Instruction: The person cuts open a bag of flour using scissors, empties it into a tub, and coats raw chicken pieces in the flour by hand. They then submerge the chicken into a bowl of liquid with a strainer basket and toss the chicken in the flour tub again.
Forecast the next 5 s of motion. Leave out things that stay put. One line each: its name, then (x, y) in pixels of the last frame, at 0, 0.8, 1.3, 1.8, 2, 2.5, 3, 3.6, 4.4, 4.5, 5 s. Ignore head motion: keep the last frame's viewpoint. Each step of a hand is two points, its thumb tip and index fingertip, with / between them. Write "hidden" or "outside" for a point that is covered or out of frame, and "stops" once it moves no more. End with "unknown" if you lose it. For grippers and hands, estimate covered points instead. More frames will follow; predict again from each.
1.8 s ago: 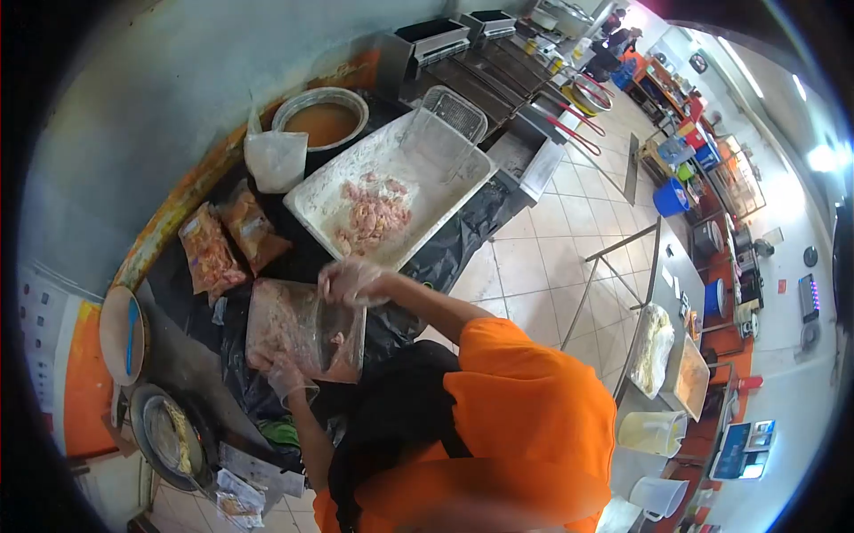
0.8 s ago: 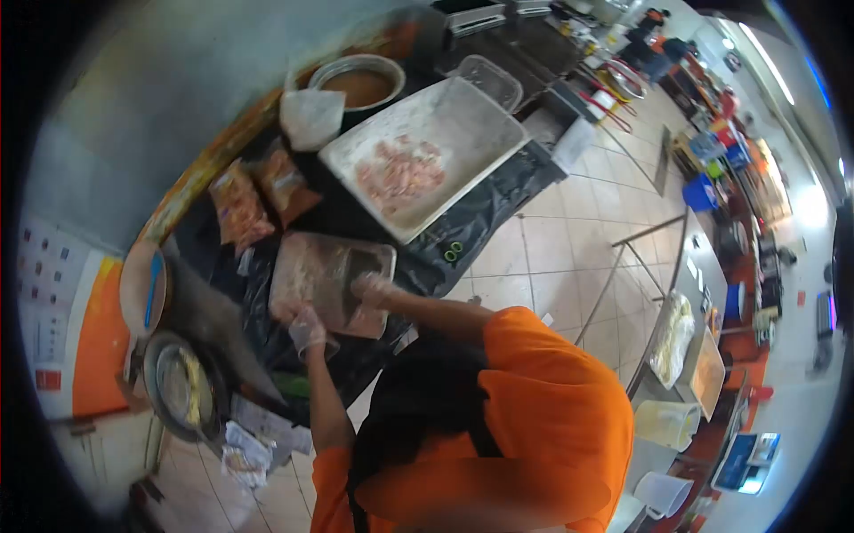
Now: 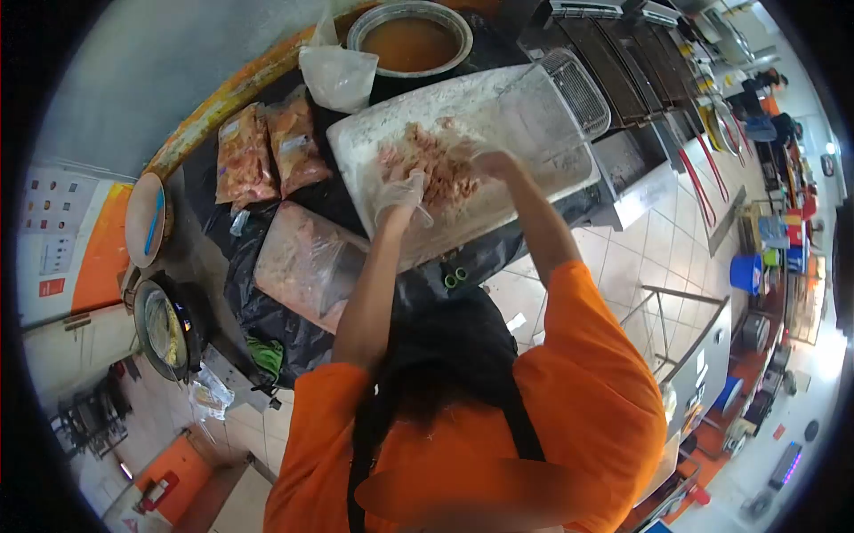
raw chicken pieces: (434, 167) (430, 172) (430, 190) (431, 177) (432, 177) (441, 174) (432, 182) (437, 172) (447, 175) (428, 174) (437, 185)
left hand: (421, 178)/(415, 169) (408, 137)/(397, 139) (425, 156)/(418, 151) (417, 154)/(403, 143) (420, 130)/(407, 126) (442, 155)/(429, 150) (445, 176)/(436, 180) (423, 136)/(406, 141) (439, 149)/(435, 151) (463, 153)/(456, 153) (414, 160)/(412, 159)
right hand: (462, 170)/(452, 149) (462, 125)/(450, 120) (457, 155)/(454, 155) (460, 129)/(452, 128) (443, 138)/(432, 128) (466, 159)/(463, 159) (479, 181)/(466, 176) (449, 137)/(439, 134) (447, 140)/(447, 130) (446, 144)/(451, 134) (457, 154)/(451, 148)

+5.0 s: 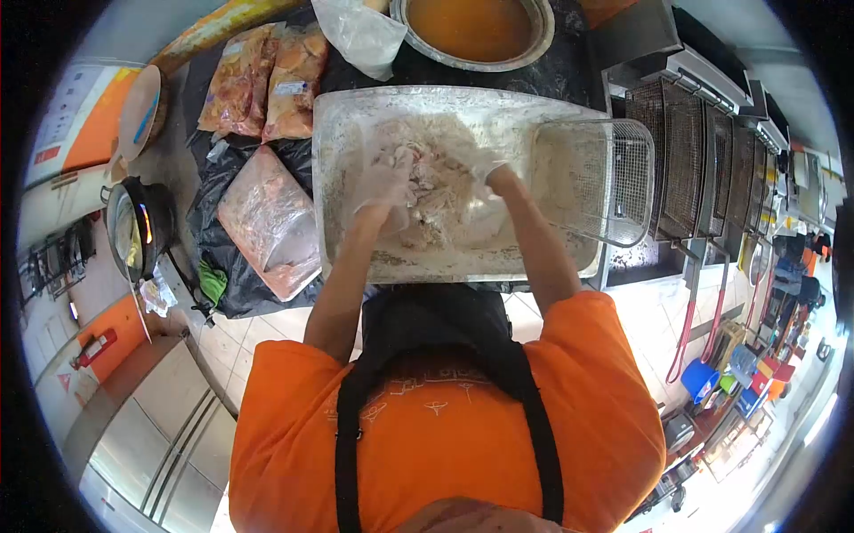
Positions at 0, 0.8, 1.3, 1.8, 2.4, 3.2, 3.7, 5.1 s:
raw chicken pieces: (430, 184) (412, 168) (426, 177) (437, 186) (436, 188) (435, 170) (432, 174) (428, 188)
left hand: (403, 166)/(404, 160) (405, 222)/(411, 203) (419, 189)/(408, 170) (423, 162)/(424, 164) (428, 190)/(428, 176) (432, 209)/(434, 201) (425, 169)/(420, 155) (406, 181)/(404, 165)
right hand: (462, 167)/(461, 156) (451, 208)/(442, 199) (469, 169)/(458, 155) (455, 148)/(449, 151) (442, 194)/(445, 191) (452, 210)/(447, 202) (466, 173)/(456, 153) (446, 181)/(453, 168)

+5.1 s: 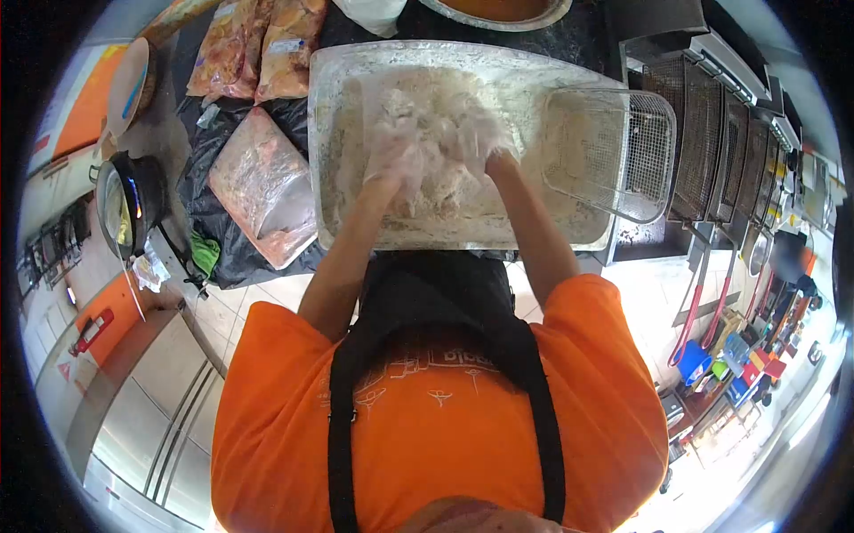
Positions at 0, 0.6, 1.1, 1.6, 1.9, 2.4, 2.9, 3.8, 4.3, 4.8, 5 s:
wire strainer basket: (612, 153) (612, 153) (612, 153) (612, 153) (612, 153) (540, 140) (454, 133) (429, 127) (491, 131) (523, 133) (540, 130)
raw chicken pieces: (432, 149) (428, 151) (432, 141) (447, 146) (450, 148) (486, 141) (469, 127) (470, 122) (474, 121) (464, 122) (478, 121)
left hand: (410, 141)/(407, 124) (414, 154)/(411, 127) (402, 130)/(394, 105) (442, 149)/(437, 121) (429, 137)/(415, 131) (473, 145)/(424, 98) (392, 122)/(389, 138) (354, 134)/(363, 132) (389, 136)/(406, 139) (414, 132)/(437, 137) (430, 122)/(457, 132)
right hand: (453, 142)/(460, 128) (471, 135)/(466, 125) (500, 107)/(481, 98) (549, 161)/(556, 151) (701, 175)/(712, 165) (595, 166)/(602, 148) (533, 149)/(527, 136) (533, 144)/(536, 122) (575, 149)/(567, 129) (610, 153)/(604, 139) (624, 163)/(632, 133)

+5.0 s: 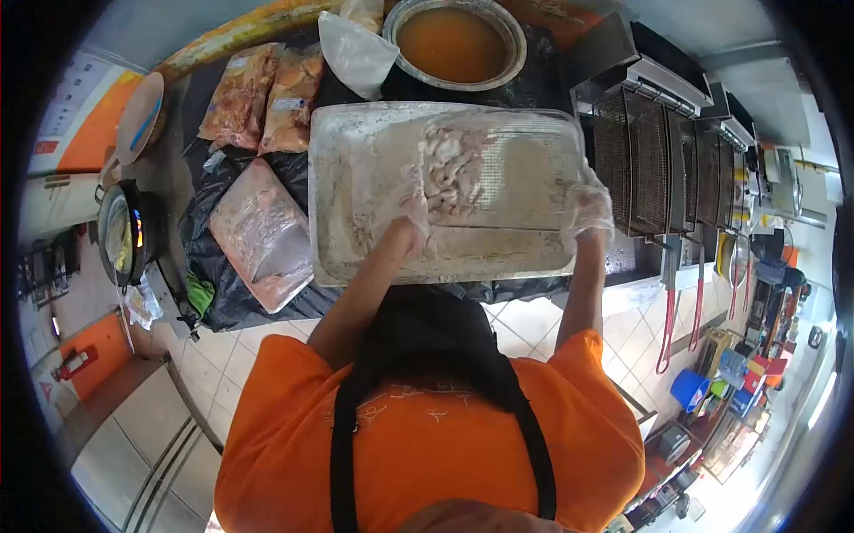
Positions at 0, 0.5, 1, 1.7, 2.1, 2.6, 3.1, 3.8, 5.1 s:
wire strainer basket: (502, 171) (549, 35) (467, 7) (570, 67) (533, 178) (486, 173) (502, 181) (434, 177) (474, 183)
raw chicken pieces: (451, 171) (505, 38) (440, 41) (440, 50) (440, 50) (440, 50) (440, 50) (447, 180) (458, 179)
left hand: (411, 171)/(433, 181) (405, 181)/(415, 176) (386, 199)/(391, 188) (429, 213)/(428, 199) (390, 208)/(383, 200) (403, 206)/(396, 191) (433, 187)/(436, 183) (358, 171)/(379, 176) (369, 183)/(379, 187)
right hand: (577, 188)/(581, 162) (615, 55)/(618, 44) outside (650, 84)/(667, 51) (580, 201)/(584, 169) (514, 209)/(518, 170) (551, 181)/(553, 169) (513, 204)/(509, 197) (520, 191)/(515, 190)

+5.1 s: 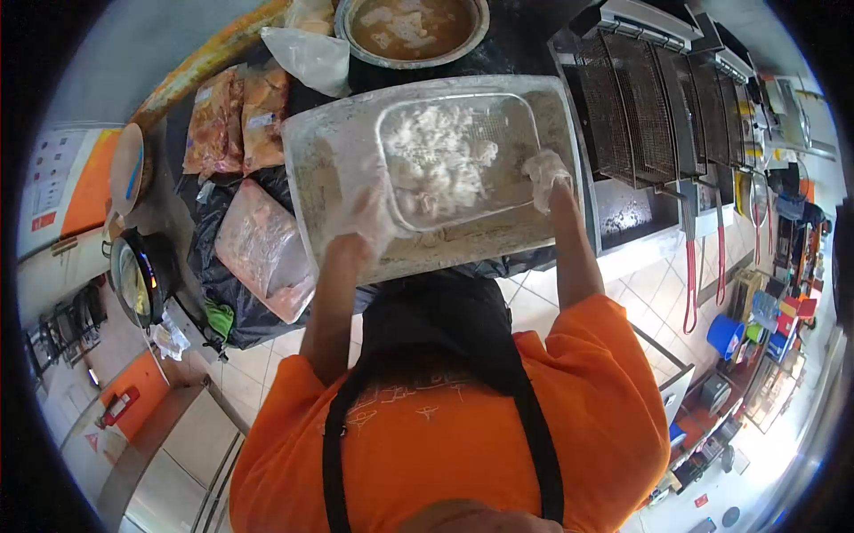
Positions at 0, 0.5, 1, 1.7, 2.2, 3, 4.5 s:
wire strainer basket: (459, 160) (437, 162) (417, 167) (462, 160) (415, 166) (509, 86) (523, 41)
raw chicken pieces: (438, 160) (430, 165) (446, 164) (442, 166) (431, 170) (460, 93) (401, 38)
left hand: (351, 182)/(365, 182) (353, 180)/(367, 182) (358, 203)/(349, 192) (360, 197)/(361, 191) (331, 184)/(352, 184) (322, 188)/(354, 182) (391, 154)/(378, 143)
right hand: (512, 158)/(507, 158) (508, 169)/(503, 170) (504, 160)/(499, 161) (524, 160)/(515, 162) (502, 162)/(502, 142) (599, 105)/(595, 82) (624, 42)/(625, 25)

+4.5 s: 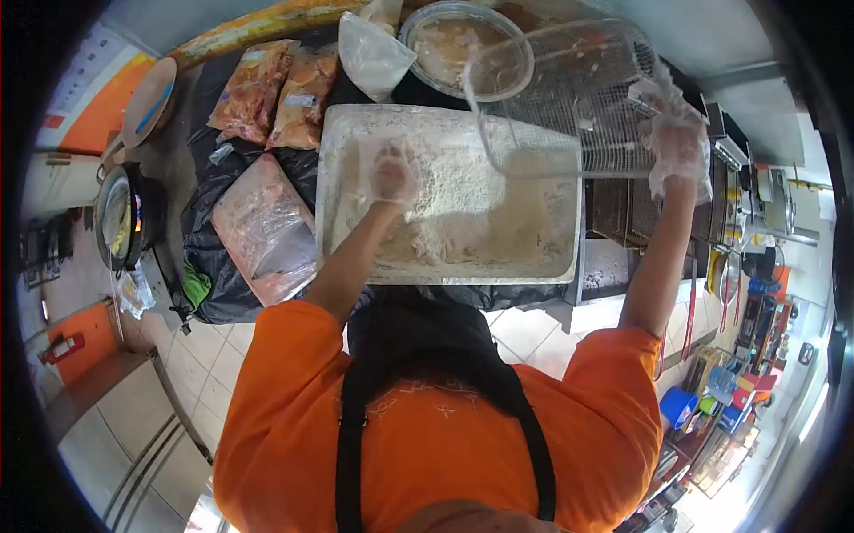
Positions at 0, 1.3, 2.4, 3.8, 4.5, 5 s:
wire strainer basket: (567, 101) (515, 213) stops
left hand: (415, 170)/(405, 157) (445, 206)/(437, 209) (482, 243)/(469, 243) (441, 255)/(436, 249) (420, 220)/(420, 218) (419, 179)/(411, 158)
right hand: (647, 121)/(652, 107) (573, 223)/(575, 210) (566, 229)/(571, 217) (562, 230)/(573, 218) (567, 232)/(574, 221) (568, 233)/(574, 224)

